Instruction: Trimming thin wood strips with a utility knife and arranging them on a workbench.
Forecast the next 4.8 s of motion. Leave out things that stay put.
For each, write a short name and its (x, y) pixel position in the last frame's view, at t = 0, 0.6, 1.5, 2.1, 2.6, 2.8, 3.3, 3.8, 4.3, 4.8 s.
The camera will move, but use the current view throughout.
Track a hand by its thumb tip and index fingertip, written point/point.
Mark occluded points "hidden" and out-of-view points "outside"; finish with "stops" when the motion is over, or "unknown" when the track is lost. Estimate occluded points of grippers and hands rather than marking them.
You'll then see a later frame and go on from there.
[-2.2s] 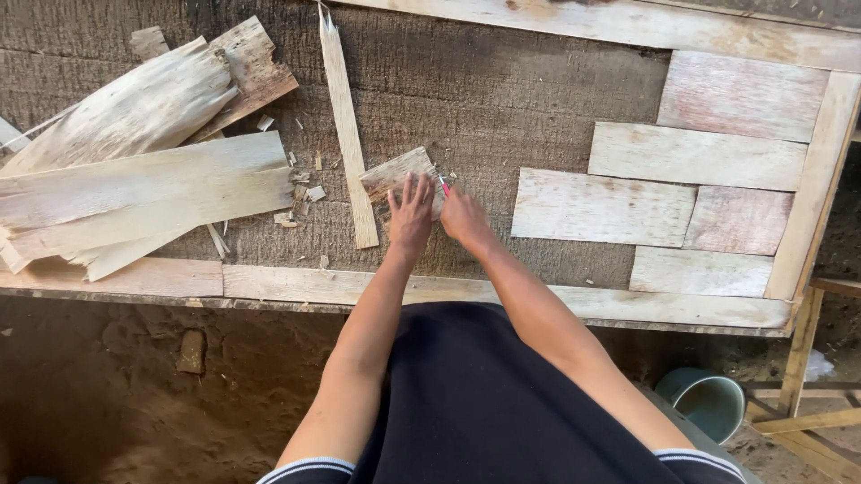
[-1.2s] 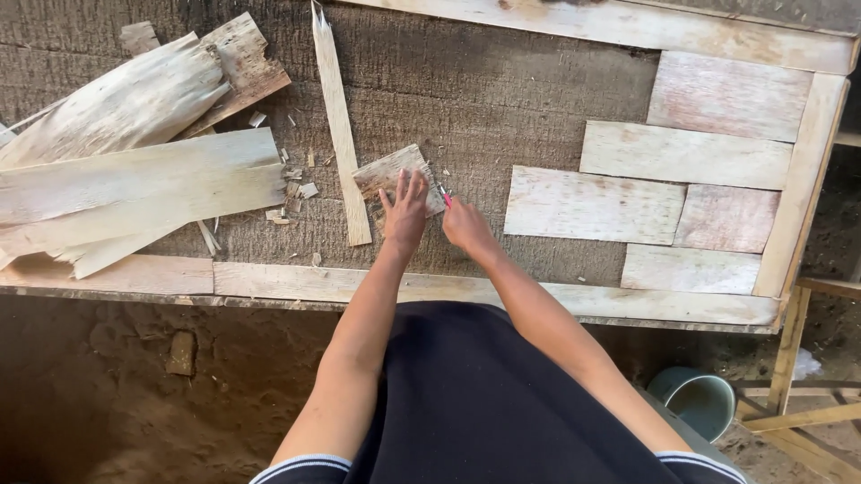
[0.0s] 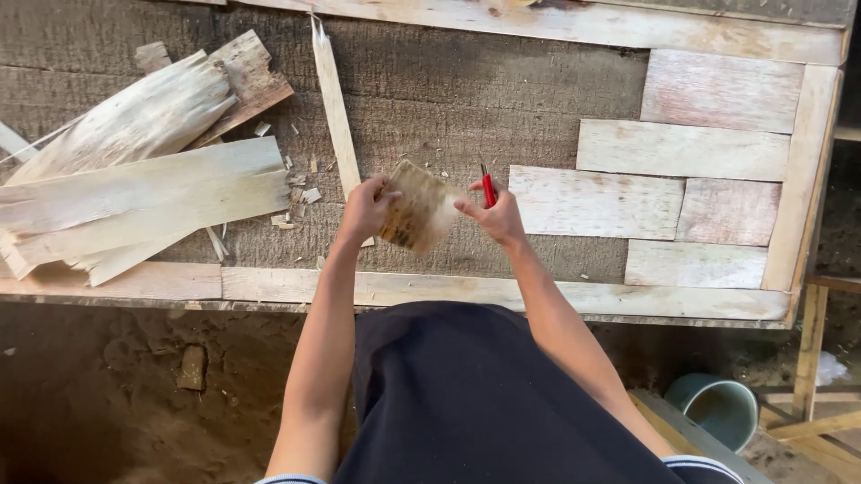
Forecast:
small square wood veneer piece: (417, 207) (426, 259) (392, 243) (417, 233) (471, 246) (501, 241) (571, 199) (612, 93) (612, 76) (607, 79)
red utility knife: (487, 190) (473, 215) (453, 216) (466, 268) (517, 276) (557, 270) (628, 226) (665, 116) (663, 100) (662, 101)
left hand: (402, 196)/(399, 195) (409, 238)/(407, 231) (364, 225)/(360, 216) (410, 277)/(417, 281) (438, 246)/(430, 223) (471, 243)/(463, 222) (533, 203)/(529, 188) (578, 96)/(573, 83) (575, 85)/(576, 68) (570, 89)/(566, 77)
right hand: (454, 211)/(469, 198) (446, 215)/(451, 227) (441, 201)/(432, 218) (440, 257)/(451, 261) (497, 272)/(507, 272) (535, 262)/(542, 258) (607, 219)/(609, 212) (644, 119)/(643, 112) (645, 99)/(642, 94) (642, 100)/(643, 95)

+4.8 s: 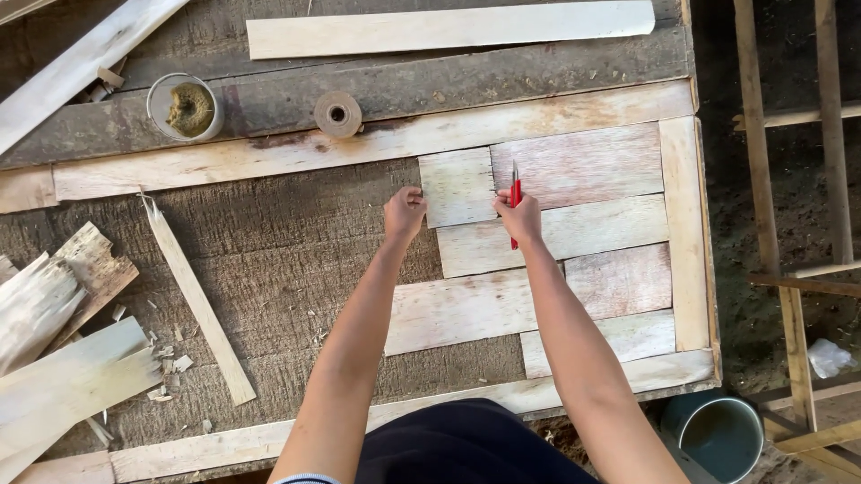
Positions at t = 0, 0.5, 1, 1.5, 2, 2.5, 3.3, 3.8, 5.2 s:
small square wood veneer piece: (457, 187) (430, 232) (354, 335) (347, 337) (345, 331) (347, 331) (346, 332) (343, 335) (270, 388)
red utility knife: (515, 200) (491, 254) (414, 338) (403, 345) (401, 339) (406, 338) (409, 335) (408, 337) (334, 377)
left hand: (424, 204)/(420, 190) (393, 244)/(390, 231) (322, 352)/(317, 338) (318, 359)/(313, 344) (320, 357)/(316, 341) (323, 355)/(318, 339) (315, 359)/(315, 340) (315, 353)/(311, 346) (329, 442)/(278, 391)
right hand: (494, 204)/(497, 195) (465, 252)/(472, 244) (394, 348)/(394, 336) (388, 355)/(386, 339) (387, 349)/(386, 334) (391, 348)/(392, 333) (395, 345)/(394, 332) (391, 345)/(391, 336) (305, 390)/(313, 379)

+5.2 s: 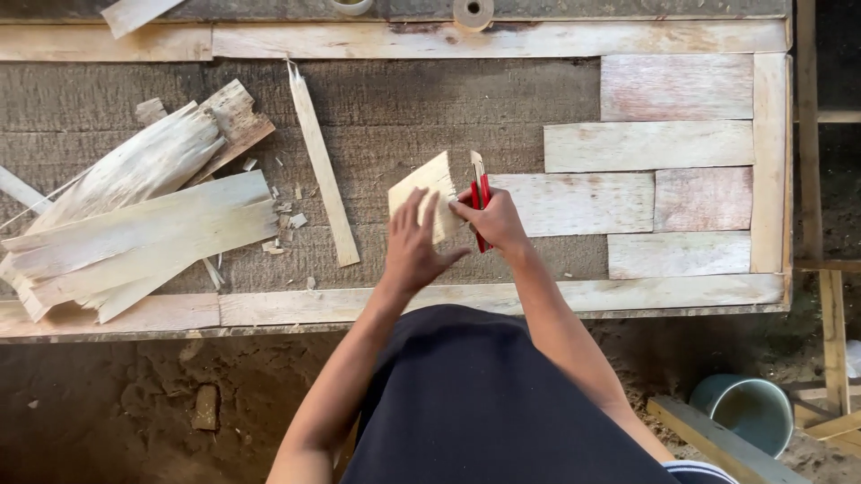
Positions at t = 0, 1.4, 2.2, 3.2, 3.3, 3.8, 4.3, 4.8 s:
small square wood veneer piece: (424, 198) (374, 227) (367, 217) (368, 218) (368, 220) (368, 221) (366, 238) (366, 256)
red utility knife: (479, 198) (398, 234) (408, 232) (395, 229) (394, 230) (417, 223) (443, 224) (429, 225)
left hand: (470, 253)/(437, 194) (375, 234)/(379, 220) (365, 223)/(368, 216) (366, 225)/(372, 218) (367, 226)/(374, 218) (364, 226)/(370, 220) (354, 224)/(355, 219) (359, 227)/(353, 226)
right hand: (452, 205)/(457, 201) (381, 227)/(403, 254) (390, 223)/(409, 250) (376, 221)/(399, 249) (374, 222)/(397, 251) (397, 214)/(417, 239) (426, 214)/(435, 240) (401, 228)/(406, 222)

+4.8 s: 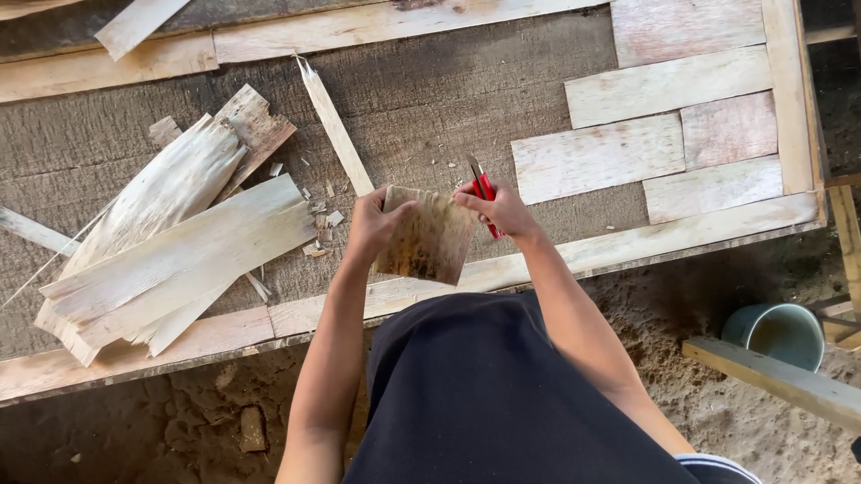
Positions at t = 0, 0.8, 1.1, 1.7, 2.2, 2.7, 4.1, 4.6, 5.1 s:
small square wood veneer piece: (426, 235) (428, 257) (427, 212) (431, 194) (433, 213) (434, 238) (430, 225) (418, 194) (407, 197)
red utility knife: (483, 194) (469, 202) (479, 196) (471, 195) (486, 184) (488, 195) (473, 195) (455, 194) (445, 201)
left hand: (418, 206)/(410, 206) (427, 225)/(421, 221) (456, 241)/(427, 175) (419, 214)/(435, 183) (419, 211)/(418, 196) (428, 226)/(418, 211) (435, 217)/(438, 201) (421, 193)/(422, 185) (418, 196)/(423, 184)
right hand: (457, 201)/(458, 196) (449, 224)/(450, 223) (456, 197)/(457, 199) (453, 189)/(468, 211) (470, 177)/(471, 198) (459, 213)/(464, 203) (451, 206)/(451, 204) (437, 197)/(454, 213) (431, 201)/(450, 220)

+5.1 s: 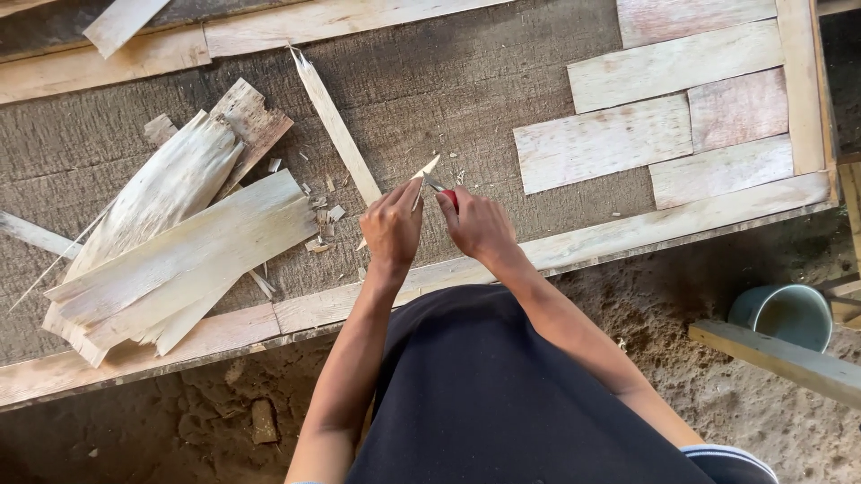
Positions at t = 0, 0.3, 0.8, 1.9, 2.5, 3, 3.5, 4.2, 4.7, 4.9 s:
small square wood veneer piece: (408, 192) (402, 195) (406, 188) (404, 245) (395, 261) (397, 264) (386, 257) (382, 260) (387, 256) (379, 255)
red utility knife: (447, 195) (446, 196) (469, 185) (459, 215) (456, 217) (452, 219) (457, 216) (455, 218) (458, 224) (467, 213)
left hand: (419, 191)/(424, 179) (415, 195)/(423, 182) (424, 200)/(434, 188) (415, 182)/(402, 198) (403, 195)/(390, 207) (397, 193)/(388, 205) (385, 188)/(376, 203) (393, 192)/(379, 206) (386, 193)/(376, 206) (380, 187)/(372, 203)
right hand: (432, 196)/(452, 214) (430, 195)/(453, 215) (439, 181)/(438, 189) (437, 223)/(437, 220) (431, 225)/(435, 227) (434, 240)/(441, 243) (427, 225)/(427, 221) (428, 237)/(428, 232) (426, 233)/(428, 227) (432, 214)/(434, 211)

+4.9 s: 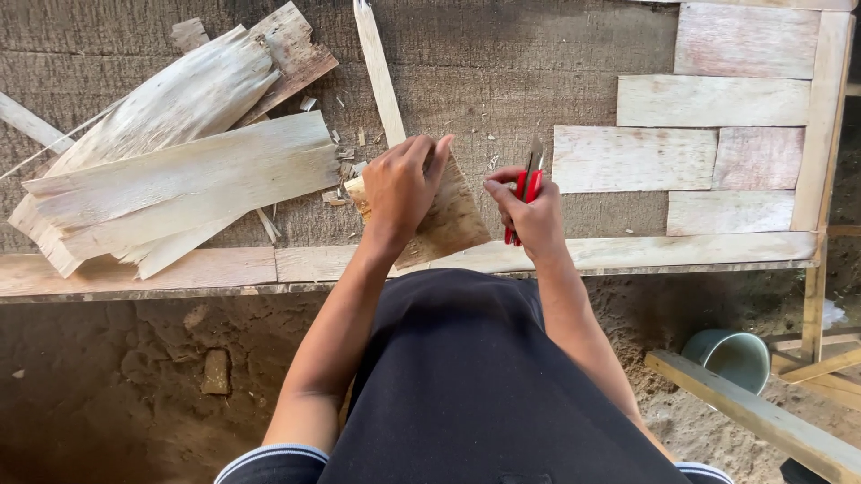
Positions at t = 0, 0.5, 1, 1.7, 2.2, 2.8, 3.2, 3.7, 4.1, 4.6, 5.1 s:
small square wood veneer piece: (430, 212) (432, 209) (436, 207) (442, 208) (449, 204) (448, 219) (452, 218) (455, 193) (454, 172) (439, 165) (451, 158)
red utility knife: (525, 190) (501, 193) (500, 181) (505, 173) (509, 185) (494, 190) (497, 176) (506, 176) (481, 184) (476, 184) (484, 182)
left hand: (451, 141)/(434, 157) (442, 135)/(430, 161) (447, 143)/(431, 164) (452, 147)/(438, 164) (457, 164)/(452, 164) (461, 189)/(466, 181) (460, 198)/(466, 188) (459, 182)/(458, 170) (452, 170)/(455, 166) (451, 175)/(453, 167) (447, 164)/(449, 164)
right hand: (488, 183)/(489, 181) (467, 191)/(473, 182) (468, 190)/(470, 188) (469, 182)/(472, 177) (480, 180)/(491, 164) (468, 191)/(470, 187) (471, 196)/(472, 190) (483, 173)/(493, 201) (468, 179)/(484, 206) (461, 177)/(481, 203) (468, 172)/(484, 204)

